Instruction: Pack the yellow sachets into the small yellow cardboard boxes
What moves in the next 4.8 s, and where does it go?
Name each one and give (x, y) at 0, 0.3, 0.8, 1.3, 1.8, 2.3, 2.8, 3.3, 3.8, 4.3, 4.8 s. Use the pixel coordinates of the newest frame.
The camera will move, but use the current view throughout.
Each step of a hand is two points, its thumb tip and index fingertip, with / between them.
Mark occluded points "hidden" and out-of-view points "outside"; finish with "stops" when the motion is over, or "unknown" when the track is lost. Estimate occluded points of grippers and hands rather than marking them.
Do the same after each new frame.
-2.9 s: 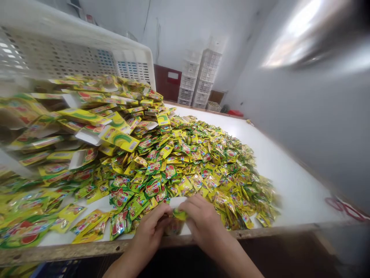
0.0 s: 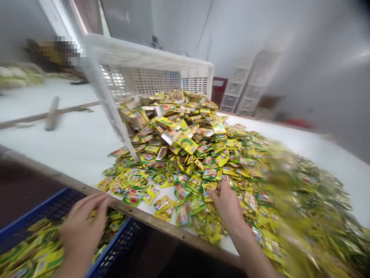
small yellow cardboard box: hidden hidden (179, 198) (185, 196) (223, 213) (234, 216) (234, 222) (237, 224) (239, 229) stops
yellow sachet: hidden (208, 190) (218, 192) (233, 194) (241, 197) (249, 207) (249, 220) (241, 217) (245, 216) (245, 214) (244, 217)
left hand: (113, 199)/(115, 194) (145, 159)/(147, 153) (168, 202)/(180, 200) (188, 200)/(179, 175) (223, 216)/(221, 190) (232, 220)/(233, 193) (249, 231)/(242, 223) (249, 230)/(246, 222) (239, 218)/(242, 222) (247, 222)/(245, 215) (247, 227)/(246, 220)
right hand: (209, 189)/(214, 191) (208, 193)/(212, 194) (213, 195)/(222, 196) (229, 192)/(234, 199) (237, 196)/(238, 199) (246, 206)/(253, 217) (254, 227)/(243, 222) (244, 219)/(245, 219) (243, 216)/(244, 217) (247, 215)/(248, 217) (252, 222)/(247, 223)

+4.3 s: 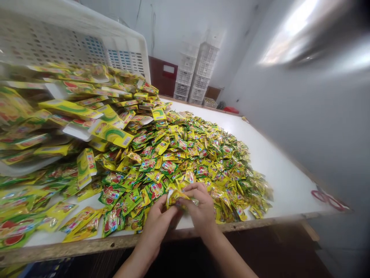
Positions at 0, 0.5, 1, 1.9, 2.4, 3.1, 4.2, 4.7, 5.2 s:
yellow sachet: (178, 198) (175, 202) (174, 204) hidden hidden hidden hidden hidden hidden
small yellow cardboard box: (86, 167) (86, 167) (86, 167) (86, 167) (86, 167) (86, 167) (86, 167) (81, 170) (108, 179)
left hand: (180, 204)/(181, 198) (180, 209)/(181, 202) (180, 213)/(181, 199) (180, 220)/(182, 207) (169, 205)/(171, 200) (173, 222)/(182, 216) unknown
right hand: (181, 198)/(180, 200) (183, 202)/(177, 205) (177, 208)/(175, 209) (168, 225)/(169, 219) (178, 207)/(175, 203) (187, 205)/(184, 206) (190, 181)/(191, 172) (193, 191)/(201, 192) (197, 186)/(196, 188)

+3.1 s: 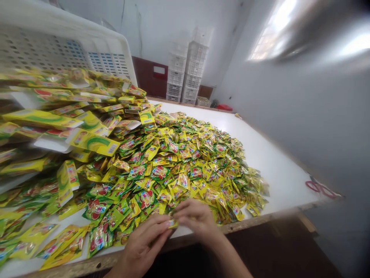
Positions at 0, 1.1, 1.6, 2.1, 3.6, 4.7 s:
small yellow cardboard box: (68, 181) (68, 181) (54, 187) (87, 195) (160, 222) (159, 223)
right hand: (179, 212)/(176, 214) (183, 184)/(184, 176) (186, 196)/(195, 196) (189, 191)/(188, 192) (165, 223)/(163, 218) (169, 203)/(165, 204)

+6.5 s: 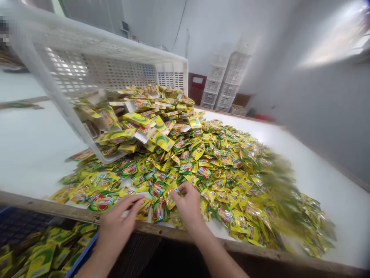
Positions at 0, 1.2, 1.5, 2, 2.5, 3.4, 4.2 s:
small yellow cardboard box: (147, 140) (148, 141) (187, 183) (195, 199) (203, 205) (214, 211) (215, 212)
yellow sachet: (175, 194) (207, 214) (226, 199) (207, 191) (211, 198) hidden hidden
left hand: (148, 198)/(151, 194) (167, 136)/(166, 135) (184, 186)/(185, 171) (195, 197)/(193, 189) (215, 209)/(208, 204) (217, 216)/(214, 203) (218, 205)/(216, 197)
right hand: (174, 192)/(178, 192) (209, 218)/(207, 213) (225, 200)/(222, 201) (208, 196)/(207, 201) (217, 199)/(211, 196) (223, 208)/(219, 209) (220, 210)/(217, 207)

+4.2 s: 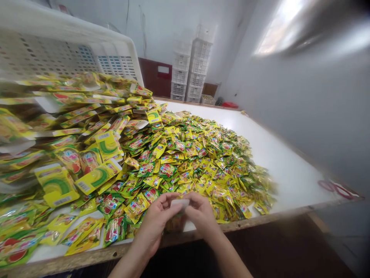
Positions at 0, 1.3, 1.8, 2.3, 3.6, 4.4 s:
small yellow cardboard box: (97, 177) (97, 177) (97, 177) (97, 177) (97, 177) (133, 195)
yellow sachet: hidden hidden hidden (191, 206) (175, 201) (185, 193)
left hand: (181, 205)/(180, 196) (177, 216)/(181, 208) unknown
right hand: (184, 209)/(181, 207) (182, 212)/(179, 212) (205, 198)/(190, 185) (194, 207)/(191, 199) (174, 211)/(177, 198) (180, 198)/(180, 194)

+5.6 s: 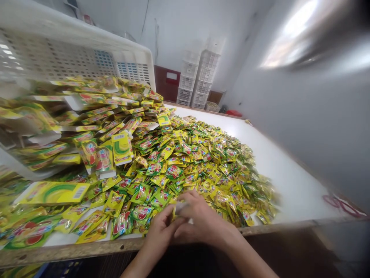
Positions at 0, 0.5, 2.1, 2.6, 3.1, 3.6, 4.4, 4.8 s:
small yellow cardboard box: (53, 193) (53, 193) (53, 193) (61, 195) (122, 208) (143, 210) (193, 205) (192, 205)
yellow sachet: hidden hidden (167, 196) (158, 204) (177, 214) (196, 226) (212, 194) (204, 195)
left hand: (184, 217)/(186, 208) (179, 211)/(182, 205) (71, 210)/(75, 203) (44, 204)/(70, 185) (118, 219)/(130, 197) (136, 217)/(133, 206) (193, 209)/(190, 195) (194, 206)/(191, 195)
right hand: (178, 224)/(178, 221) (186, 209)/(184, 208) (168, 195)/(168, 195) (159, 203)/(161, 199) unknown

